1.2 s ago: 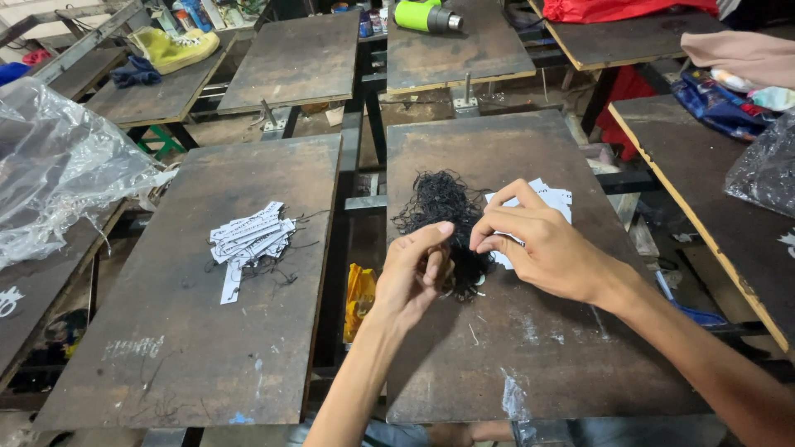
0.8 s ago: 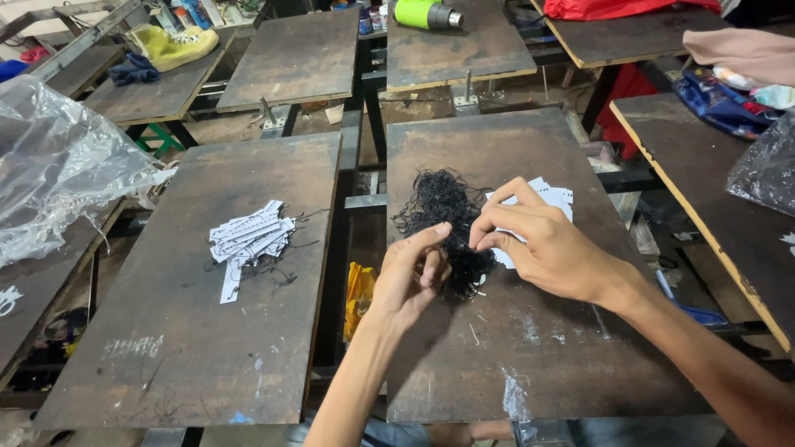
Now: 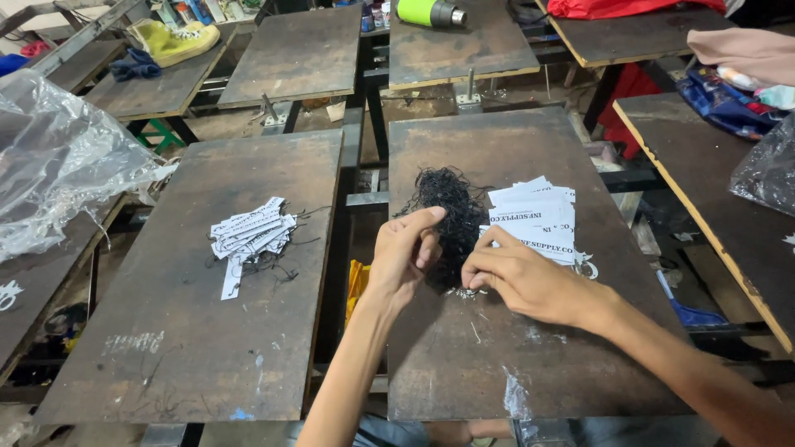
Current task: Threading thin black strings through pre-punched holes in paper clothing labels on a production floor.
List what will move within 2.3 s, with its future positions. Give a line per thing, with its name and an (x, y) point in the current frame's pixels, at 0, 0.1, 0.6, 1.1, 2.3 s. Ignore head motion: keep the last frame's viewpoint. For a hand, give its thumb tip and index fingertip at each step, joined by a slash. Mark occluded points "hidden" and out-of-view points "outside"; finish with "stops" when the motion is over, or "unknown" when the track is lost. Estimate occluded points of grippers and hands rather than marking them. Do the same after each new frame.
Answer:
thin black string: (445, 216) (438, 215) (457, 241) (477, 203) (464, 223)
left hand: (444, 209)/(446, 228) (437, 207)/(433, 240) (457, 235)/(465, 242) (444, 243)/(456, 264) (454, 222)/(450, 220)
right hand: (470, 278)/(475, 292) (467, 288)/(468, 302) (472, 245)/(466, 247) (512, 159)/(512, 157) (523, 248)/(525, 241)

